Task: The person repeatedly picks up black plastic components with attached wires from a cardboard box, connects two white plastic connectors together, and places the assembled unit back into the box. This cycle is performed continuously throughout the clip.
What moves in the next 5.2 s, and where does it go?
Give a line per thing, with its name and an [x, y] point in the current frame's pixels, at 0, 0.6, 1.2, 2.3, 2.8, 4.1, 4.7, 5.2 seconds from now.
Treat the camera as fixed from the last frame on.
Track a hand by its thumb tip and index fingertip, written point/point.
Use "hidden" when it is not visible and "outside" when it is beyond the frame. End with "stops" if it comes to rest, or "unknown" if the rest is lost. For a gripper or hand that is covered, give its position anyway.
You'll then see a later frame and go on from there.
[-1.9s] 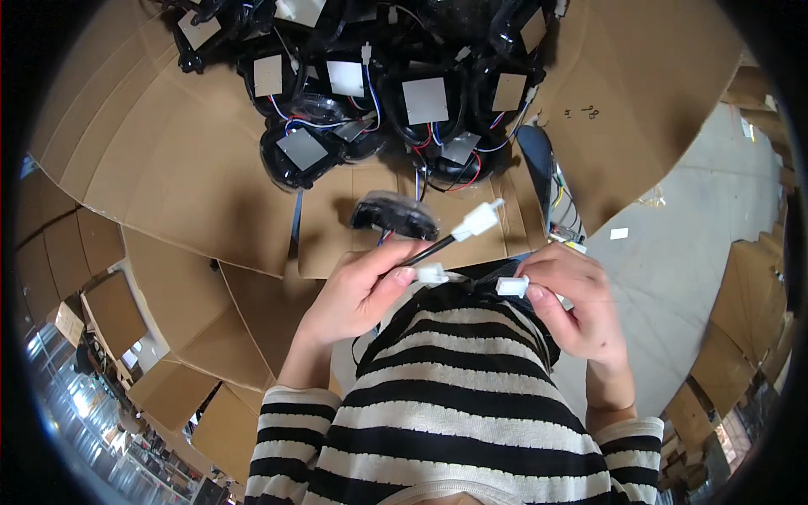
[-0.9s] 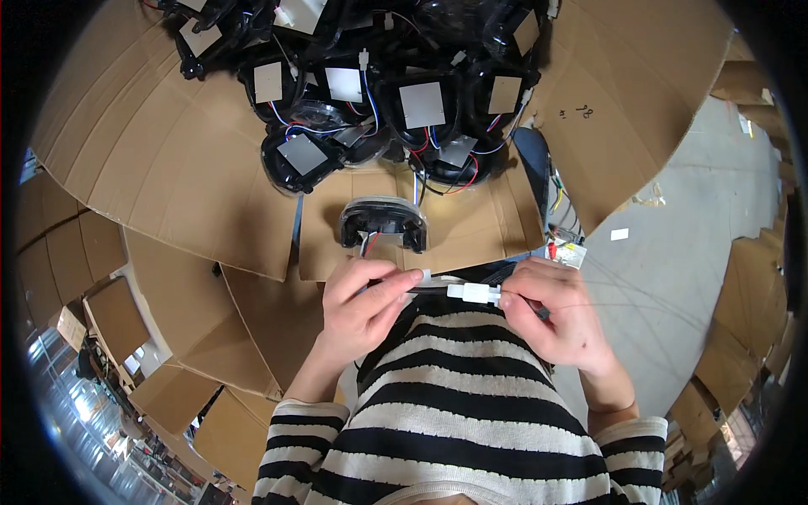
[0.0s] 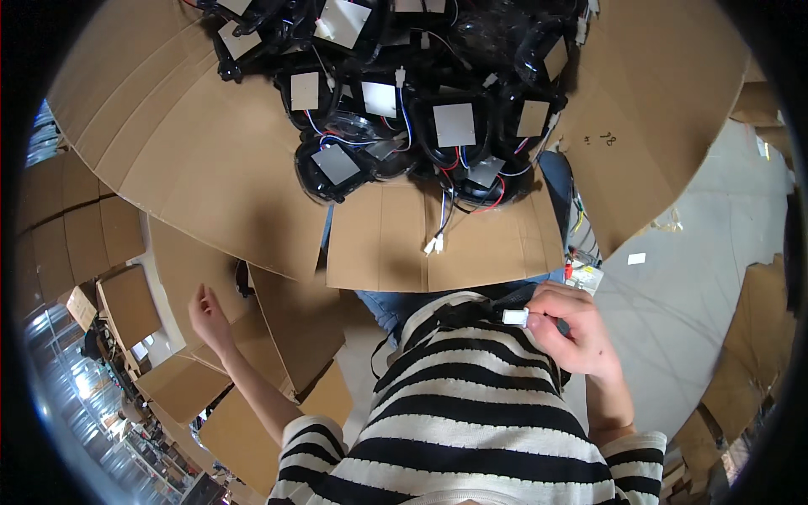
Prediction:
white test connector with cable: [515, 317] [496, 320] [472, 320] [539, 362] [485, 308] [485, 300] [543, 288] [522, 330]
black headlamp with wires: [333, 168] [338, 171] [352, 202] [418, 227] [424, 231] [415, 228] [410, 226] [421, 223]
left hand: [211, 288]/[207, 283] [330, 143]/[319, 141] [316, 184]/[313, 176] [431, 288]/[457, 241] [444, 305]/[466, 270] [444, 306]/[448, 290] [434, 308]/[447, 296] [432, 286]/[442, 277]
right hand: [529, 321]/[530, 322] [514, 325]/[514, 323] [493, 326]/[493, 321] [545, 351]/[548, 347] [511, 311]/[519, 307] [508, 305]/[513, 300] [550, 298]/[544, 285] [537, 329]/[539, 323]

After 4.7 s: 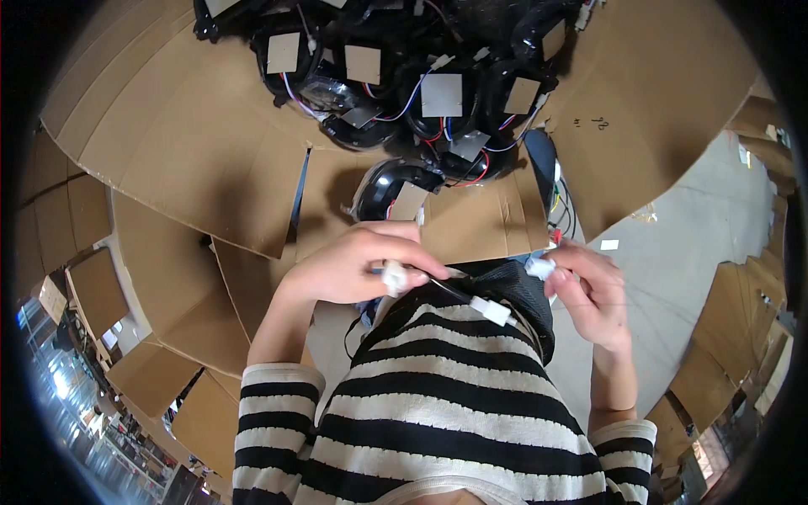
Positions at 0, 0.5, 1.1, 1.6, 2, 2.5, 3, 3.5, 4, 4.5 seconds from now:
white test connector with cable: [540, 268] [520, 311] [528, 296] [509, 296] [551, 300] [509, 303] [500, 305] [504, 297] [490, 300] [518, 272]
black headlamp with wires: [396, 194] [409, 190] [409, 200] [409, 203] [390, 230] [195, 270] hidden hidden hidden hidden
black headlamp with wires: [441, 98] [441, 98] [441, 98] [441, 98] [441, 98] [441, 98] [441, 98] [433, 100] [392, 178] [433, 203]
left hand: [421, 286]/[434, 273] [419, 262]/[430, 251] [415, 269]/[415, 265] [428, 292]/[429, 287] [313, 325]/[323, 308] [156, 275]/[162, 274] [425, 151]/[449, 132] [406, 121]/[410, 112] [381, 160]/[398, 151] [430, 262]/[446, 224]
right hand: [547, 278]/[541, 264] [535, 310]/[539, 305] [545, 295]/[547, 285] [524, 300]/[534, 294] [559, 301]/[564, 294] [529, 303]/[532, 298] [520, 306]/[525, 302] [521, 300]/[526, 297] [510, 301]/[514, 295] [535, 273]/[538, 265]

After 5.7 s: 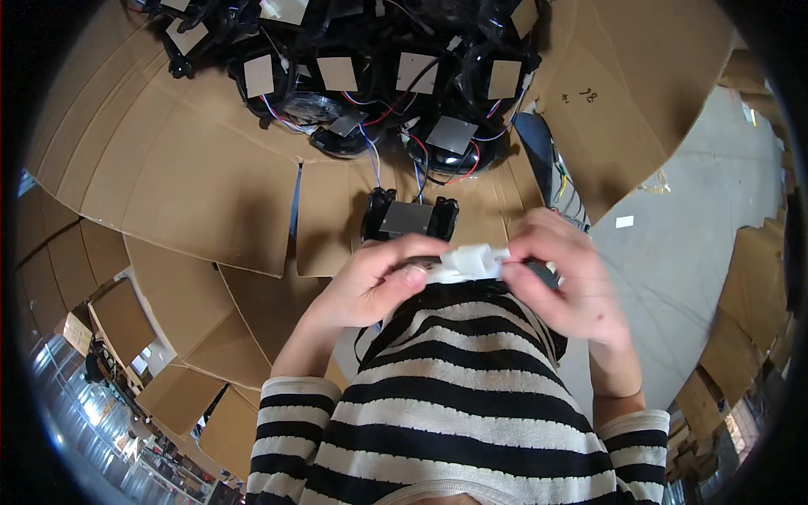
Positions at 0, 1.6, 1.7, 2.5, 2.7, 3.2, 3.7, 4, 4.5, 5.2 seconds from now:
white test connector with cable: [496, 263] [506, 312] [505, 314] [533, 306] [507, 330] [507, 310] [525, 312] [515, 317] [491, 309] [461, 286]
black headlamp with wires: [408, 220] [407, 220] [408, 220] [237, 309] [164, 300] hidden hidden hidden hidden hidden
black headlamp with wires: [452, 143] [452, 143] [452, 143] [452, 143] [452, 143] [452, 143] [458, 146] [457, 146] [421, 143] [404, 184]
left hand: [426, 272]/[444, 261] [413, 309]/[418, 309] [413, 309]/[418, 311] [124, 423]/[131, 423] [113, 371]/[119, 364] [305, 233]/[304, 220] [465, 150]/[475, 139] [462, 146]/[467, 137] [420, 133]/[431, 133] [442, 237]/[442, 190]
right hand: [513, 274]/[520, 266] [529, 311]/[530, 303] [528, 311]/[530, 303] [551, 307]/[553, 299] [527, 325]/[529, 317] [528, 311]/[532, 303] [543, 317]/[547, 310] [534, 320]/[537, 311] [512, 311]/[515, 301] [487, 291]/[496, 281]

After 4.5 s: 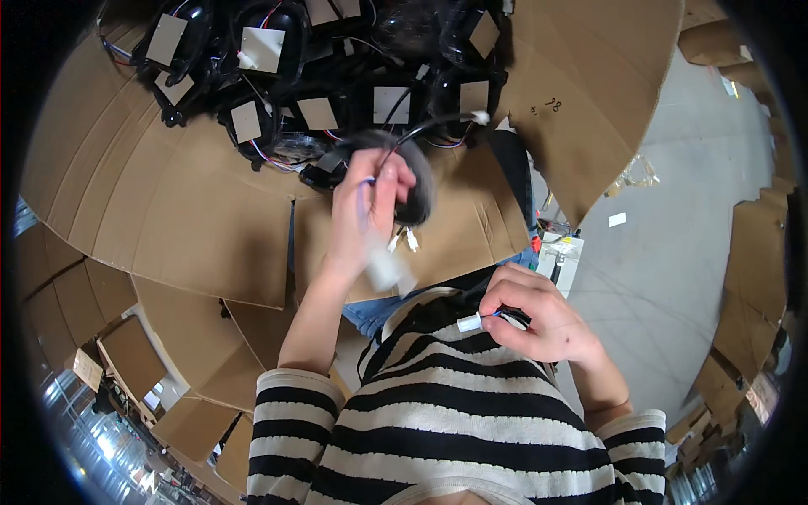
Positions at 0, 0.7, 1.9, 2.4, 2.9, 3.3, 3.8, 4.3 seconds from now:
white test connector with cable: [470, 323] [436, 305] [459, 307] [421, 285] [489, 289] [476, 294] [457, 299] [433, 252]
black headlamp with wires: [394, 177] [381, 216] [386, 222] [388, 232] [385, 227] [389, 233] [388, 245] [372, 247]
left hand: [391, 169]/[402, 167] [422, 261]/[417, 218] [408, 260]/[421, 242] [415, 259]/[418, 233] [384, 269]/[394, 258] [371, 279]/[385, 283] [369, 276]/[381, 289] [321, 244]/[334, 254]
right hand: [490, 323]/[492, 313] [461, 307]/[466, 297] [483, 308]/[489, 302] [443, 287]/[451, 278] [509, 288]/[514, 285] [499, 290]/[500, 284] [482, 297]/[485, 289] [467, 249]/[471, 244]

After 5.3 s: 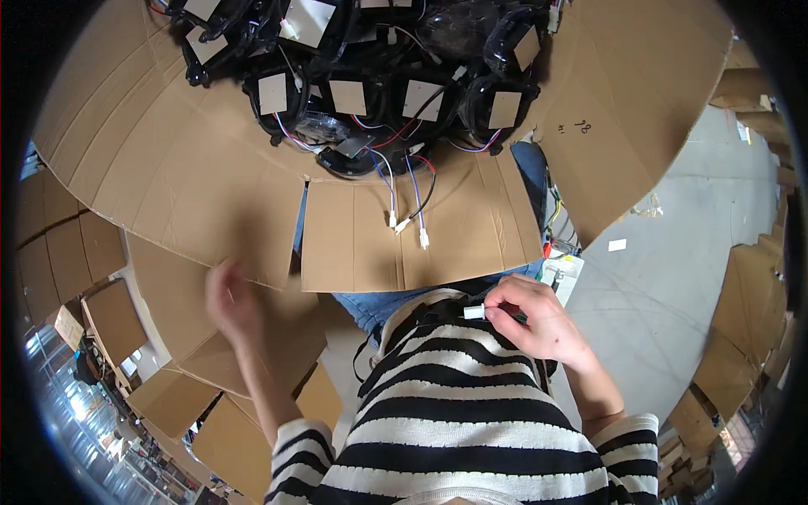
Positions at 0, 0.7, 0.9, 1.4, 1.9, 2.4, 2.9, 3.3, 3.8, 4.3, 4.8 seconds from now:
white test connector with cable: [475, 312] [482, 307] [473, 305] [455, 316] [410, 318] [408, 300] [428, 292] [416, 295] [431, 288] [411, 318] [447, 320]
black headlamp with wires: [350, 154] [357, 163] [405, 177] [353, 186] [370, 241] [365, 224] [364, 211] [366, 205] [367, 209] [368, 227] [370, 224]
left hand: [240, 266]/[237, 256] [362, 141]/[369, 148] [346, 178]/[359, 185] [334, 260]/[336, 260] [385, 300]/[391, 273] [383, 303]/[388, 280] [380, 295]/[386, 270] [388, 298]/[395, 273] [402, 301]/[414, 267] [419, 317]/[428, 290] [406, 315]/[413, 311]
right hand: [494, 314]/[497, 307] [499, 311]/[501, 304] [493, 308]/[495, 300] [474, 318]/[477, 311] [431, 321]/[433, 313] [423, 301]/[427, 300] [440, 289]/[441, 291] [428, 294]/[430, 298] [447, 286]/[450, 286] [427, 325]/[429, 317] [463, 318]/[463, 312]

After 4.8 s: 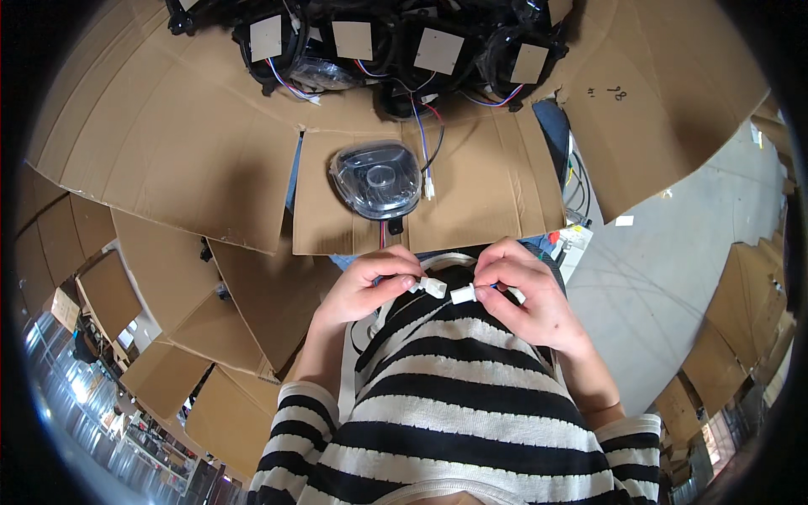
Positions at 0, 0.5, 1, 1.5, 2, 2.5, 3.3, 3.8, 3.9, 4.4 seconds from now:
white test connector with cable: [463, 294] [460, 274] [483, 292] [478, 286] [481, 288] [489, 274] [476, 293] [493, 308] [492, 310] [490, 316]
black headlamp with wires: [376, 179] [376, 177] [230, 318] [199, 254] hidden hidden hidden hidden hidden hidden
black headlamp with wires: [401, 98] [401, 98] [401, 98] [401, 98] [401, 98] [454, 127] [302, 146] [521, 179] [563, 154] [410, 118]
left hand: [414, 283]/[422, 279] [417, 280]/[426, 275] [96, 403]/[88, 388] [206, 271]/[206, 271] [426, 150]/[441, 140] [421, 96]/[441, 95] [378, 165]/[386, 149] [482, 98]/[520, 96] [526, 93]/[561, 94] [499, 71]/[509, 83]
right hand: [481, 293]/[481, 286] [476, 281]/[480, 276] [502, 297]/[504, 290] [500, 292]/[501, 286] [502, 295]/[504, 289] [509, 283]/[512, 276] [496, 299]/[497, 292] [513, 314]/[514, 308] stops

